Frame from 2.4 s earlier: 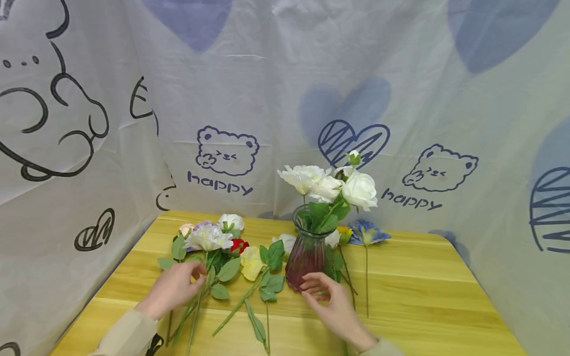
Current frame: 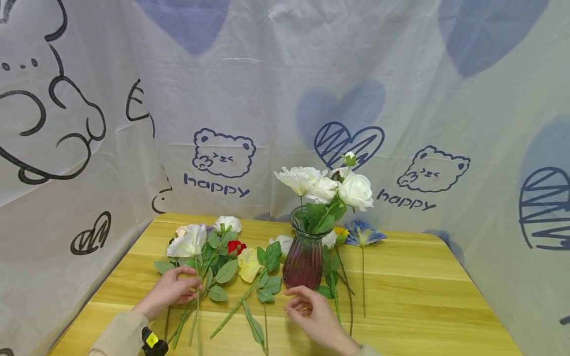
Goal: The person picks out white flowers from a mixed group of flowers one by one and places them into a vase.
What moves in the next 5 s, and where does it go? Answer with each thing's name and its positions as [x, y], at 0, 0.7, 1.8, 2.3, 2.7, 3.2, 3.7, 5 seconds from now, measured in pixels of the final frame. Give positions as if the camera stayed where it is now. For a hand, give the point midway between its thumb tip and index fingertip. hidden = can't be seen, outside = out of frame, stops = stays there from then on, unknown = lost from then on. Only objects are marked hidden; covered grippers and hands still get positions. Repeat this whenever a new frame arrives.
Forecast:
white iris flower: [191, 248] [190, 246] [206, 203] [226, 186] [235, 174] [242, 159] [237, 147] [284, 161]
left hand: [202, 272] [201, 270] [217, 233] [236, 215] [244, 201] [254, 188] [258, 179] [289, 191]
right hand: [282, 294] [290, 290] [314, 240] [305, 233] stops

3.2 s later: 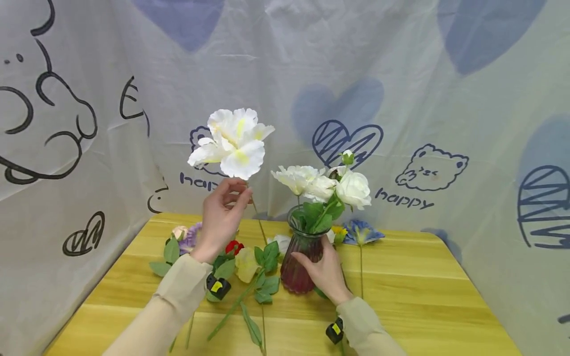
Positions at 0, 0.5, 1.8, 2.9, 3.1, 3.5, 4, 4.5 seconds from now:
white iris flower: [237, 158] [231, 145] [281, 160] [294, 211] [296, 216] [291, 213] stops
left hand: [250, 188] [254, 178] [286, 191] [284, 214] [281, 219] [271, 234] [246, 254] [214, 261]

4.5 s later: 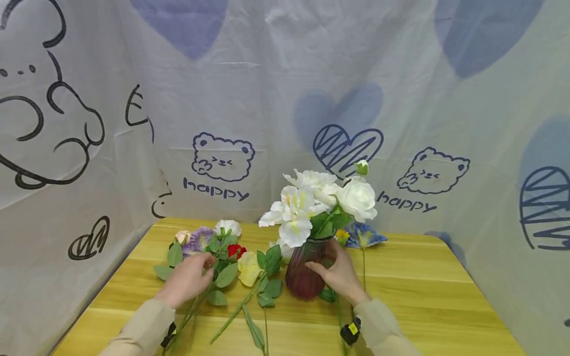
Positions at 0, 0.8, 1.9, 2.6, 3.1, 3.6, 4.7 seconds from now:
white rose with light green leaves: [221, 242] [221, 242] [221, 242] [219, 242] [218, 246] [214, 239] [216, 187]
left hand: [217, 264] [209, 277] [209, 276] [209, 270] [201, 275] [200, 269] [218, 224]

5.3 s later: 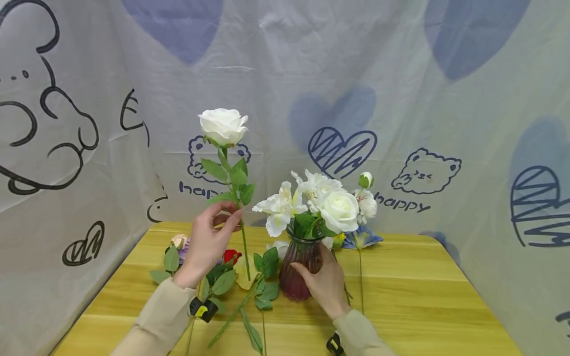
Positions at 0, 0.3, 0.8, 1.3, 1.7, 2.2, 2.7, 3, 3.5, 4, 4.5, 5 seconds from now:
white rose with light green leaves: [231, 166] [243, 149] [251, 118] [294, 132] [299, 150] [300, 165] [302, 165] [295, 165] [293, 156] [308, 175] [308, 188] [310, 195]
left hand: [242, 209] [258, 198] [276, 176] [296, 182] [300, 192] [301, 203] [302, 204] [299, 203] [295, 195] [301, 209] [300, 224] [300, 222]

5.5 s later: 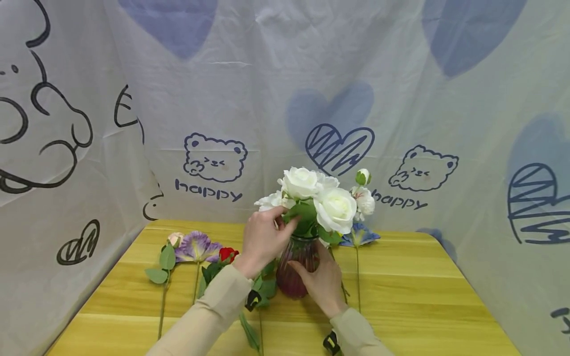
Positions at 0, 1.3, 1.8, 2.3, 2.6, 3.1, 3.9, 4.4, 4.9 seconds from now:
white rose with dark green leaves: [265, 263] [265, 263] [265, 263] [265, 263] [265, 263] [263, 262] [245, 264] stops
pale yellow iris flower: hidden [243, 269] [243, 269] [243, 269] [243, 269] [243, 269] [220, 271] stops
left hand: [294, 216] [240, 263] [246, 288] [251, 294] [249, 296] [243, 295] [217, 293] [219, 285] [220, 285]
right hand: [299, 244] [306, 256] [310, 268] [307, 273] [305, 278] [302, 280] stops

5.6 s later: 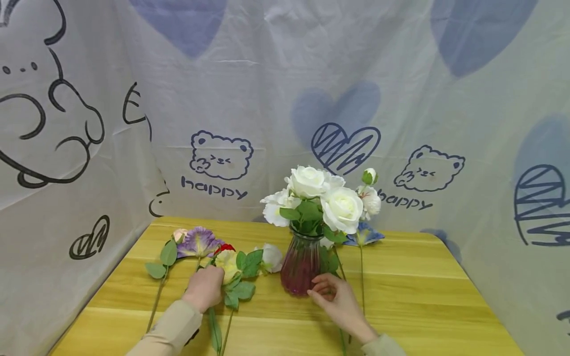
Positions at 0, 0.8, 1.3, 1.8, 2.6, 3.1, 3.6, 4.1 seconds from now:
white rose with dark green leaves: [250, 264] [243, 229] [236, 193] [214, 166] [221, 161] [248, 172] [267, 176] [281, 180]
left hand: [219, 283] [213, 263] [220, 234] [230, 213] [264, 194] [276, 202] [283, 207] [289, 214]
right hand: [306, 281] [308, 276] [312, 268] [307, 263] [301, 265] stops

